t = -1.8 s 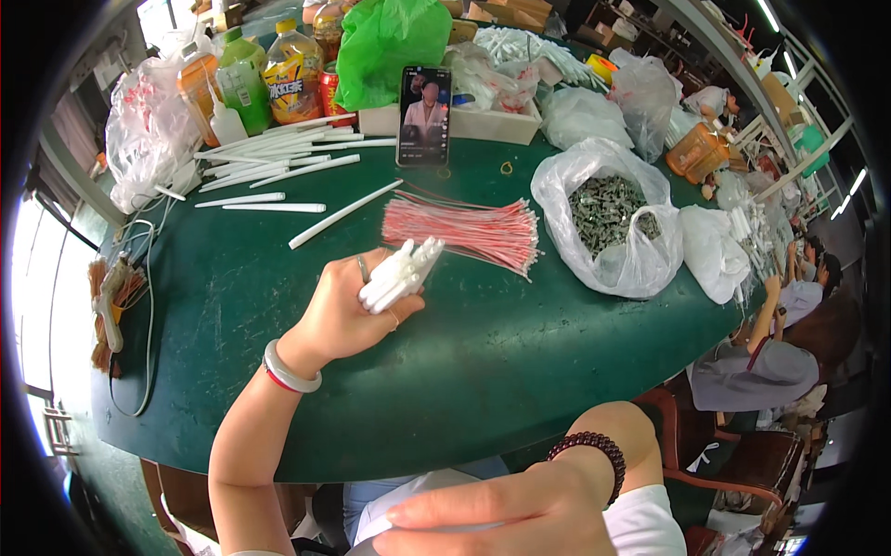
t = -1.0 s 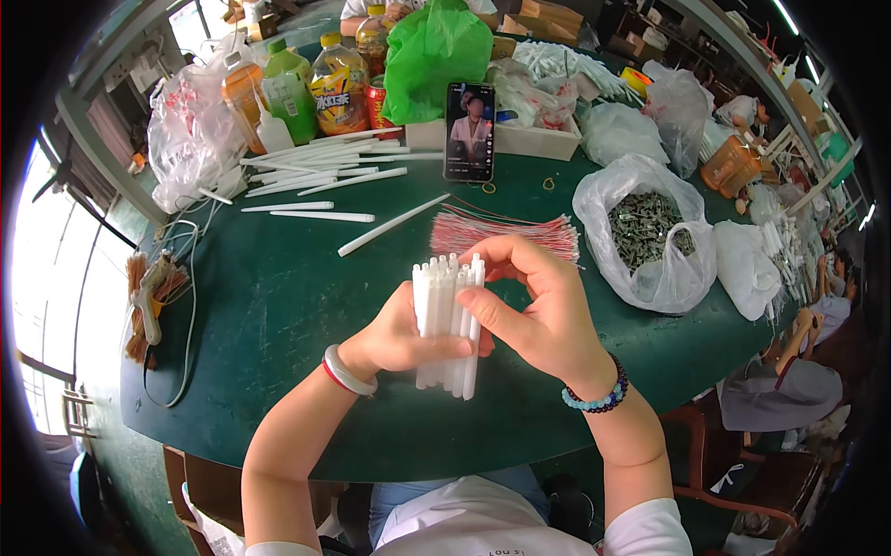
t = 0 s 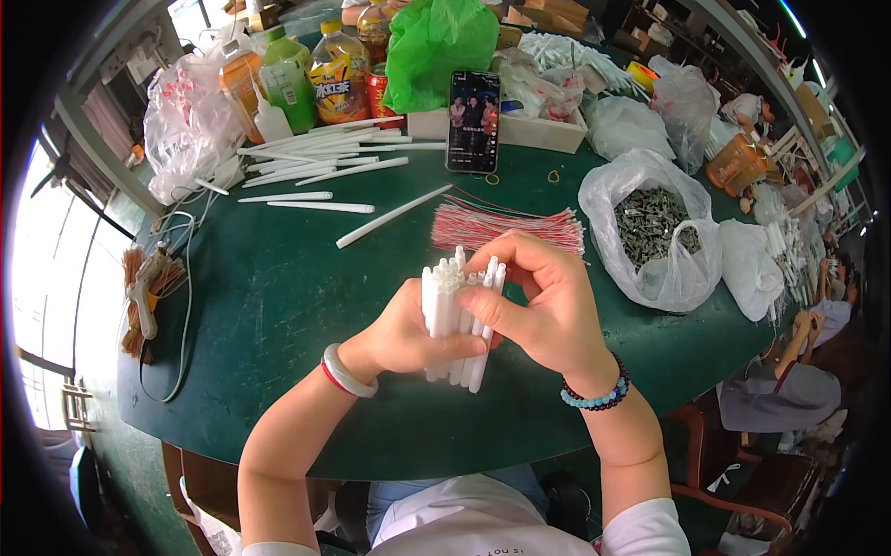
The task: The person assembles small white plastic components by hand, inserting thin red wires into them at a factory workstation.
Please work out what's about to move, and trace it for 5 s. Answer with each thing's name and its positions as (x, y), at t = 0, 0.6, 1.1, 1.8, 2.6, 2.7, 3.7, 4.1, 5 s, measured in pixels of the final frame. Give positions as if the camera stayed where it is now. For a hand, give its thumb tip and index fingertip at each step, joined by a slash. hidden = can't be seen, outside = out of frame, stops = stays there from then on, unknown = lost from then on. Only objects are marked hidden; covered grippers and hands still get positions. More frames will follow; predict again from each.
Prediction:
bundle of white plastic tubes: (457, 321) (456, 314) (380, 315) (388, 324) (385, 326) (386, 326) (379, 334) (378, 348) (374, 340)
white tapered plastic tube: hidden hidden (426, 304) (431, 320) (428, 321) (429, 321) (423, 325) (424, 340) (415, 323)
thin red and white wire: hidden hidden hidden hidden (500, 294) (500, 294) (497, 283) (487, 312) (496, 297)
left hand: (485, 349)/(493, 307) (479, 334)/(481, 307) (390, 325)/(411, 308) (398, 332)/(414, 320) (393, 337)/(412, 320) (393, 336)/(413, 319) (390, 343)/(406, 326) (390, 358)/(402, 343) (383, 351)/(404, 321)
right hand: (463, 297)/(469, 272) (470, 296)/(478, 240) (510, 260)/(519, 259) (550, 260)/(549, 248) (570, 289)/(574, 281) (569, 298)/(573, 290) (561, 276)/(558, 271) (509, 322)/(517, 304) (501, 301)/(494, 290)

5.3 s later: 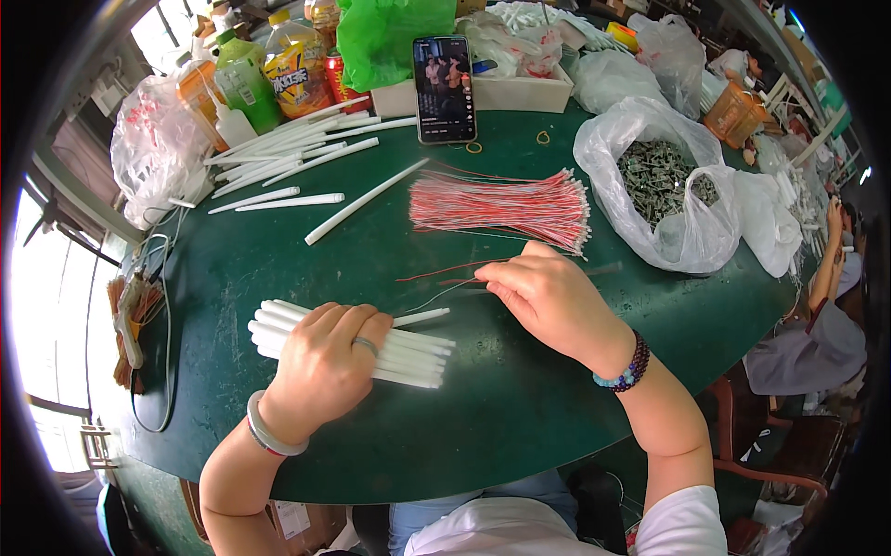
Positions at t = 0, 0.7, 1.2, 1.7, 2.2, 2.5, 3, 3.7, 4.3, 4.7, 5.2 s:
bundle of white plastic tubes: (352, 346) (350, 344) (349, 348) (352, 351) (354, 350) (351, 351) (360, 353) (355, 346) (355, 354) (354, 353) (297, 309)
white tapered plastic tube: (397, 321) (396, 322) (392, 319) (395, 322) (398, 323) (400, 327) (412, 333) (404, 321) (403, 327) (401, 324) (335, 288)
thin red and white wire: (494, 281) (530, 311) (519, 298) (521, 299) (524, 301) (531, 303) (538, 307) (477, 306) (463, 320) (459, 315) hidden
left hand: (363, 360)/(383, 321) (359, 358)/(382, 321) (375, 358)/(379, 318) (368, 360)/(382, 321) (369, 361)/(385, 324) (373, 358)/(383, 326) (376, 372)/(393, 331) (368, 360)/(385, 320) (376, 357)/(384, 325) (375, 357)/(385, 323) (307, 314)/(323, 291)
right hand: (492, 291)/(484, 278) (478, 329)/(483, 319) (482, 308)/(466, 298) (478, 317)/(473, 304) (474, 318)/(476, 313) (471, 330)/(472, 322) (459, 341)/(437, 294) (493, 313)/(488, 294) (470, 328)/(468, 314) (467, 326)/(463, 309) (469, 281)/(479, 270)

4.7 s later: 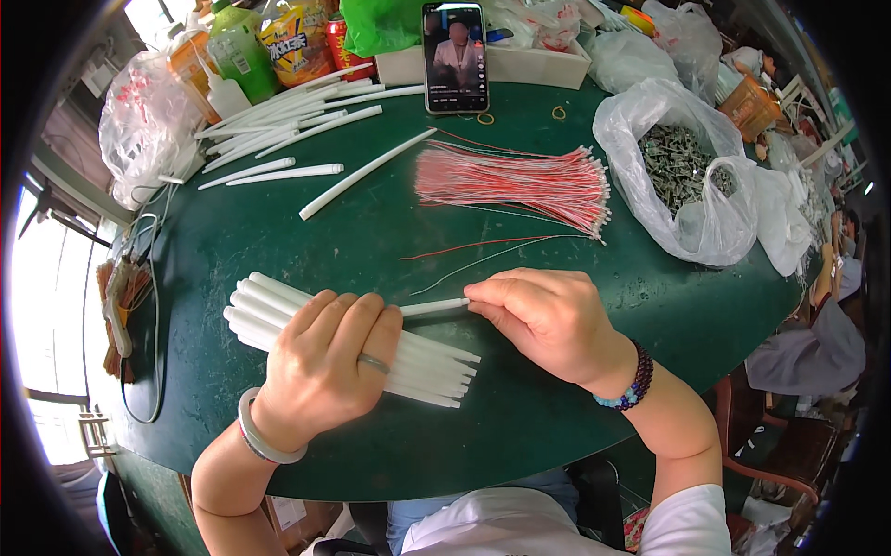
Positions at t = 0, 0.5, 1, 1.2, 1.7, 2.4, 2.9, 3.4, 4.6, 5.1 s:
bundle of white plastic tubes: (351, 342) (290, 291) (344, 338) (340, 338) (346, 335) (345, 343) (345, 343) (335, 338) (349, 347) (351, 350)
white tapered plastic tube: (404, 310) (330, 268) (300, 276) stops
white tapered plastic tube: hidden hidden (400, 328) (396, 323) (396, 303) (395, 307) (393, 306) (386, 311) (404, 316) (408, 317)
thin red and white wire: (497, 243) (480, 259) (495, 268) (503, 262) (517, 274) (523, 286) (522, 286) (495, 282) (465, 308) (464, 308)
left hand: (374, 346)/(386, 309) (300, 297)/(318, 272) (365, 345)/(368, 329) (365, 347)/(370, 329) (367, 338)/(377, 301) (361, 344)/(377, 305) (358, 344)/(376, 305) (362, 348)/(376, 311) (373, 350)/(385, 315) (375, 344)/(385, 317)
right hand: (476, 312)/(473, 294) (476, 263)/(488, 251) (461, 277)/(473, 275) (482, 268)/(477, 254) (497, 285)/(485, 275) (481, 288)/(471, 281) (478, 298)/(470, 285) (499, 298)/(497, 269) (472, 317)/(471, 301) (472, 322)/(466, 303)

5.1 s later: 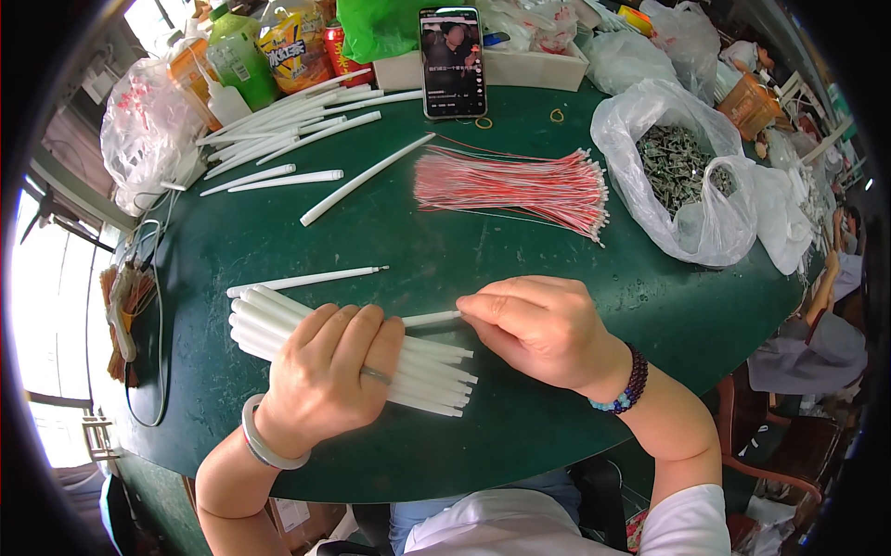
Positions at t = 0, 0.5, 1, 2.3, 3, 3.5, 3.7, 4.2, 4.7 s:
bundle of white plastic tubes: (352, 353) (314, 332) (340, 356) stops
white tapered plastic tube: (406, 321) (344, 296) (312, 300) stops
thin red and white wire: hidden (504, 218) (514, 244) (511, 290) (513, 293) (513, 293) (513, 294) (519, 289) (545, 287)
left hand: (376, 347)/(385, 320) (339, 335)/(347, 315) (364, 357)/(364, 353) (361, 353)/(377, 310) stops
right hand: (471, 325)/(465, 306) (523, 245)/(534, 233) (538, 268)/(558, 246) (498, 293)/(488, 287) (494, 299)/(481, 293) (495, 298)/(485, 292) (495, 297)/(484, 294) (500, 294)/(490, 289) (504, 293)/(500, 291)

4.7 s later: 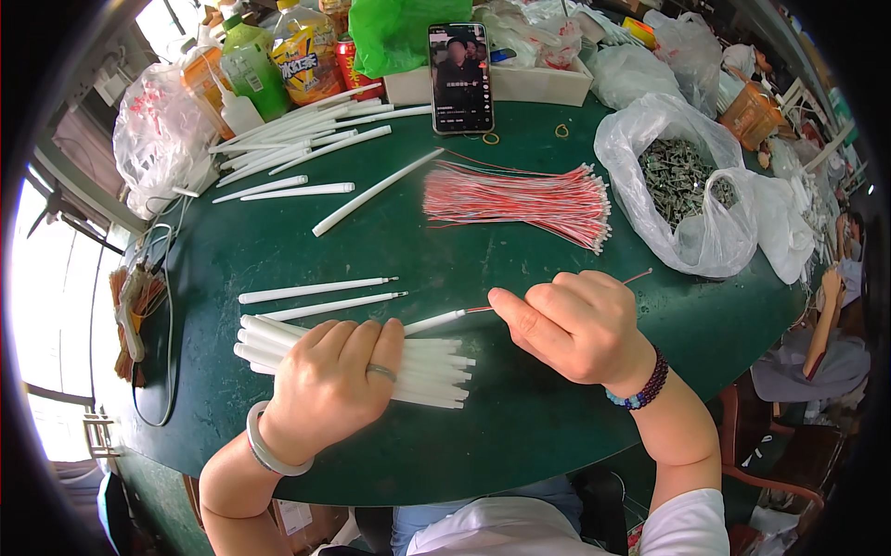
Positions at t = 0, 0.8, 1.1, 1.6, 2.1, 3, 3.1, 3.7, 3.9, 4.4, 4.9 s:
bundle of white plastic tubes: (354, 361) (354, 360) (357, 358) (351, 356) (354, 360) (319, 326) (318, 327) (349, 360) (347, 361) (357, 366) (356, 359)
white tapered plastic tube: (406, 329) (413, 335) (417, 335) (410, 327) (411, 330) (371, 303) (371, 303) (337, 313) stops
thin red and white wire: (550, 299) (499, 314) (497, 320) (493, 307) (472, 319) hidden hidden hidden hidden hidden hidden
thin red and white wire: hidden hidden hidden hidden hidden (544, 230) (545, 232) (538, 232) (546, 253) (521, 273) (515, 292)
left hand: (373, 362)/(387, 322) (379, 369)/(390, 337) (380, 368)/(393, 332) (376, 365)/(390, 324) (374, 362)/(389, 323) (341, 329)/(344, 311) (340, 330)/(344, 312) (371, 370)/(376, 339) (370, 372)/(376, 340) (377, 372)/(387, 338) (376, 361)/(390, 320)
right hand: (510, 304)/(506, 302) (481, 331)/(446, 283) (473, 346)/(456, 317) (500, 322)/(489, 297) (479, 324)/(478, 310) (568, 248)/(577, 241) (569, 249)/(578, 244) (570, 250)/(577, 252) (579, 279)/(589, 275) (512, 277)/(526, 268) (491, 300)/(478, 287)

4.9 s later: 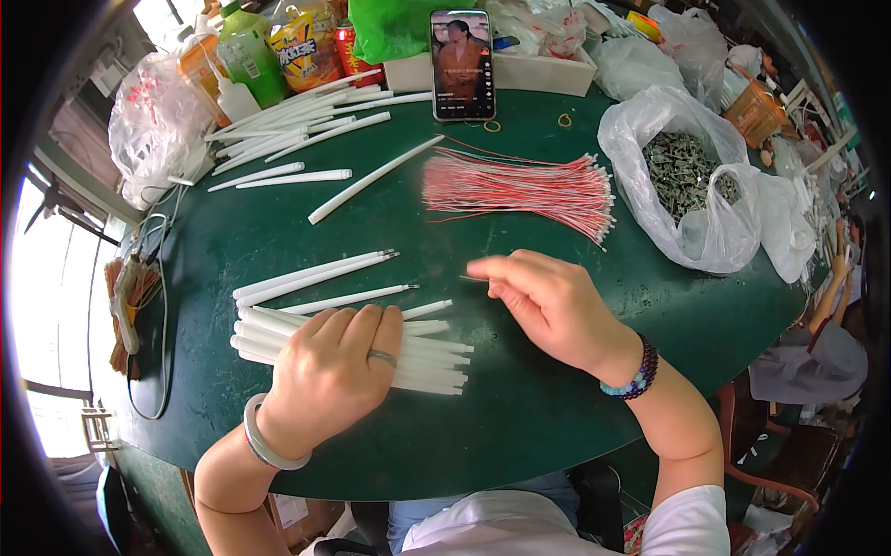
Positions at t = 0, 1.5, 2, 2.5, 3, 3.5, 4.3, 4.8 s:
bundle of white plastic tubes: (351, 350) (350, 351) (351, 342) (356, 355) (360, 357) (362, 358) (311, 337) (348, 358)
white tapered plastic tube: (405, 314) (406, 320) (407, 309) (413, 322) (417, 323) (419, 326) (359, 300) (308, 317)
thin red and white wire: (515, 282) (539, 278) (500, 286) (463, 309) (472, 311) (467, 315) hidden hidden
left hand: (372, 352)/(386, 309) (374, 358)/(388, 319) (379, 351)/(391, 309) (381, 360)/(394, 318) (380, 362)/(397, 319) (384, 359)/(398, 320) (331, 331)/(334, 312) (373, 360)/(378, 337)
right hand: (490, 290)/(478, 276) (491, 310)/(463, 268) (508, 292)/(509, 276) (470, 323)/(463, 306) (479, 316)/(482, 306) (473, 321)/(479, 312) (557, 230)/(565, 228) (574, 236)/(579, 233)

